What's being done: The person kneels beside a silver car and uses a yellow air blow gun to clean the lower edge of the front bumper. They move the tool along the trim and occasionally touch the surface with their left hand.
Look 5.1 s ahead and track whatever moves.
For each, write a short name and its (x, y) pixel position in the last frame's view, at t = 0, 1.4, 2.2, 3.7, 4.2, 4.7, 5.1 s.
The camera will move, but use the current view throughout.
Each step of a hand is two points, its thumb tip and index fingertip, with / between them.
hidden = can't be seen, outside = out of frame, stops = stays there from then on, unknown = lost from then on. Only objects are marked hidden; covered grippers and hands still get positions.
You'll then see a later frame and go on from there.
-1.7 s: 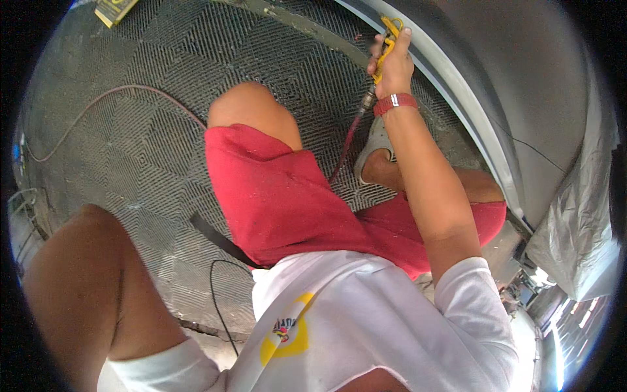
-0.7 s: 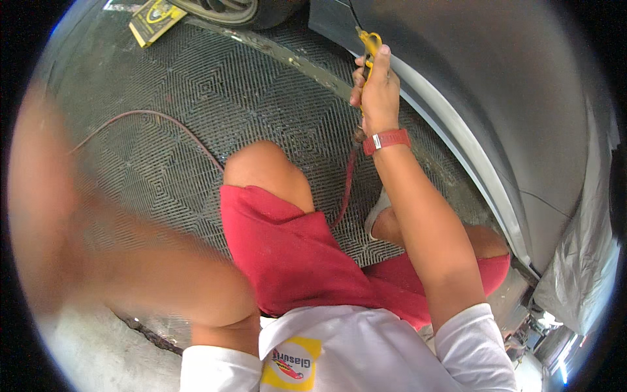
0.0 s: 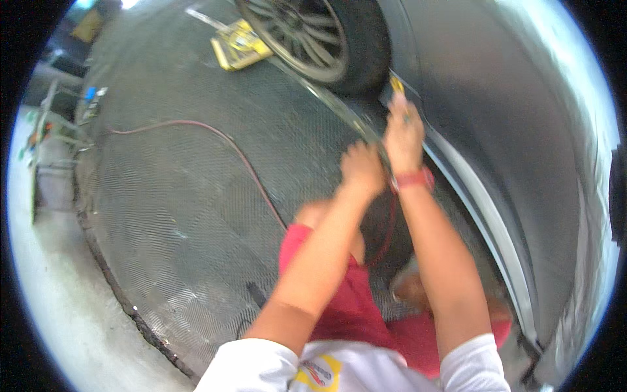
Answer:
yellow air blow gun: (398, 92) (432, 156) (431, 161) (405, 135) (375, 144) (373, 147) (366, 149)
left hand: (378, 166)/(370, 149) (390, 94)/(383, 92) (398, 127)/(384, 108) (397, 228)/(394, 224) (392, 235)/(391, 229) (393, 243)/(395, 228) (392, 238)/(390, 232)
right hand: (399, 97)/(394, 110) (434, 171)/(426, 172) (437, 172)/(422, 180) (399, 134)/(403, 144) (368, 162)/(384, 139) (368, 165)/(381, 147) (367, 162)/(376, 150)

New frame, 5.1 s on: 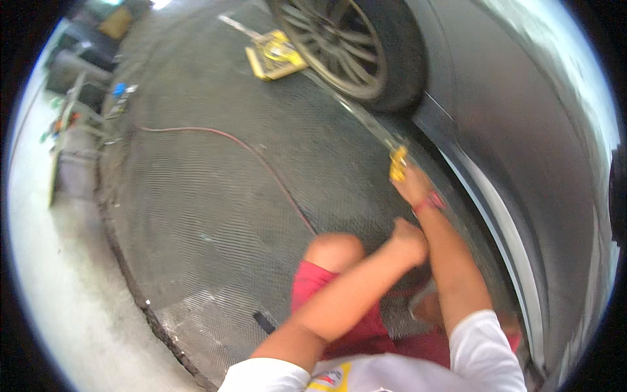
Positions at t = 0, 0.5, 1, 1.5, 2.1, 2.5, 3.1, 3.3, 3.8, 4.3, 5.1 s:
yellow air blow gun: (398, 165) (432, 193) (437, 189) (409, 157) (404, 127) (409, 156) (440, 155) (445, 163) (454, 176) (446, 163) (484, 213)
right hand: (398, 178)/(407, 166) (423, 204)/(436, 195) (427, 201)/(443, 195) (402, 173)/(418, 160) (395, 142)/(416, 126) (396, 162)/(414, 155) (425, 173)/(445, 152) (431, 179)/(450, 158) (441, 190)/(454, 174) (435, 178)/(447, 160) (475, 218)/(481, 212)

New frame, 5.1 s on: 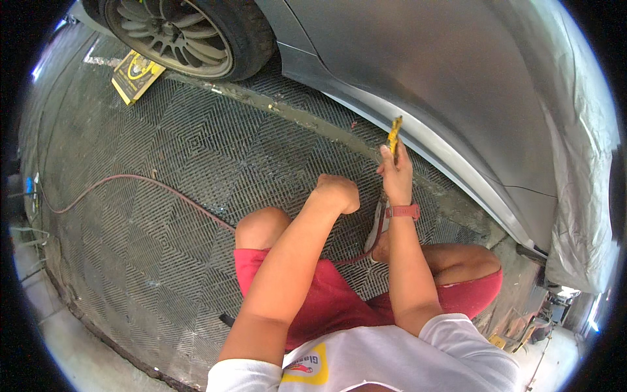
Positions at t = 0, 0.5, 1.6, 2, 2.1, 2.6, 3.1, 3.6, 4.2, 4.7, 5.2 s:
yellow air blow gun: (394, 137) (389, 134) (423, 167) (416, 168) (413, 165) (419, 174) (425, 166) (422, 175) (400, 174) stops
left hand: (345, 201)/(343, 197) (351, 198)/(347, 194) (389, 146)/(365, 121) (367, 109)/(341, 95) (394, 132)/(382, 117) (252, 61)/(279, 63) (389, 117)/(390, 118) (282, 70)/(294, 75) (295, 80)/(314, 82) (275, 65)/(288, 68) (293, 54)/(278, 59)
right hand: (385, 147)/(392, 137) (393, 143)/(379, 141) (436, 164)/(407, 163) (430, 173)/(403, 170) (427, 169)/(400, 167) (434, 178)/(407, 175) (438, 170)/(410, 165) (431, 179)/(405, 175) (414, 177)/(389, 173) (416, 177)/(387, 173) (412, 176)/(384, 171)

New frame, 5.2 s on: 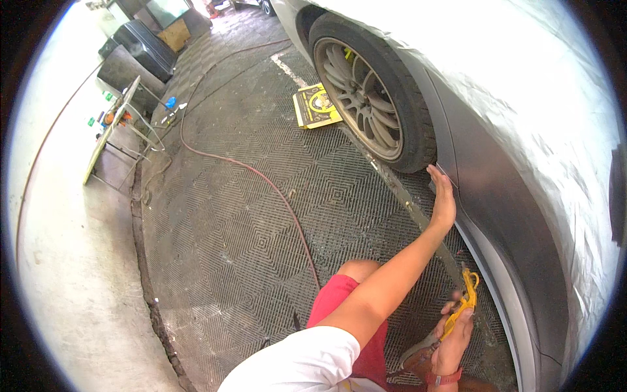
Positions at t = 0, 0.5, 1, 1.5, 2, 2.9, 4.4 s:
left hand: (441, 175)/(429, 170) (442, 178)/(429, 169) (446, 179)/(433, 165) (443, 183)/(432, 173) (439, 174)/(430, 164) (466, 226)/(475, 234) (416, 166)/(423, 170)

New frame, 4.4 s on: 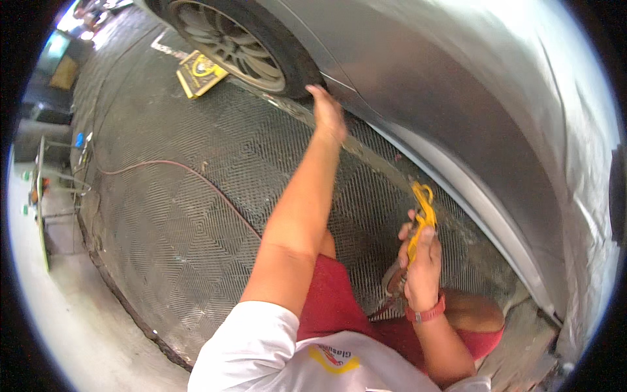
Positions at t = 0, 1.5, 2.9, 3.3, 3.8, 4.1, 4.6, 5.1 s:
yellow air blow gun: (424, 214) (468, 261) (458, 263) (457, 260) (455, 258) (460, 259) (475, 262) (475, 267)
left hand: (308, 86)/(324, 87) (405, 174)/(389, 147) (379, 176)/(393, 165) (357, 163)/(368, 151) (377, 159)/(375, 146) (407, 174)/(392, 141) (450, 235)/(461, 204) (406, 182)/(401, 150)
right hand: (430, 225)/(409, 215) (474, 269)/(454, 255) (465, 267)/(444, 258) (464, 266)/(444, 257) (462, 264)/(441, 255) (466, 266)/(447, 256) (476, 271)/(461, 259) (477, 274)/(462, 263)

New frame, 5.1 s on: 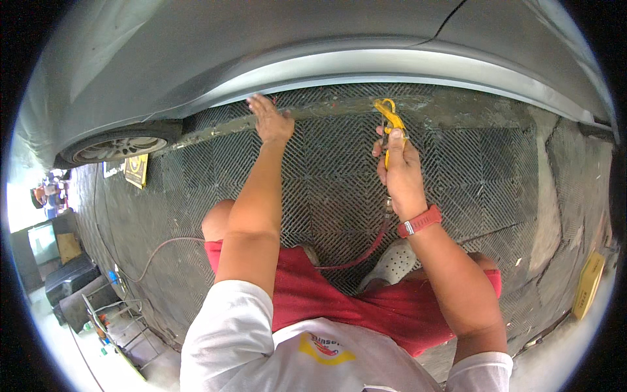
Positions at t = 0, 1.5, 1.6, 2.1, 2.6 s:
yellow air blow gun: (393, 123) (458, 132) (457, 129) (386, 122) (344, 130)
left hand: (290, 111)/(256, 96) (417, 82)/(416, 80) (416, 81)/(414, 79) (291, 92)/(302, 86) (219, 111)/(229, 103)
right hand: (396, 130)/(377, 133) (462, 137)/(437, 135) (460, 136)/(436, 133) (394, 128)/(374, 135) (347, 134)/(336, 142)

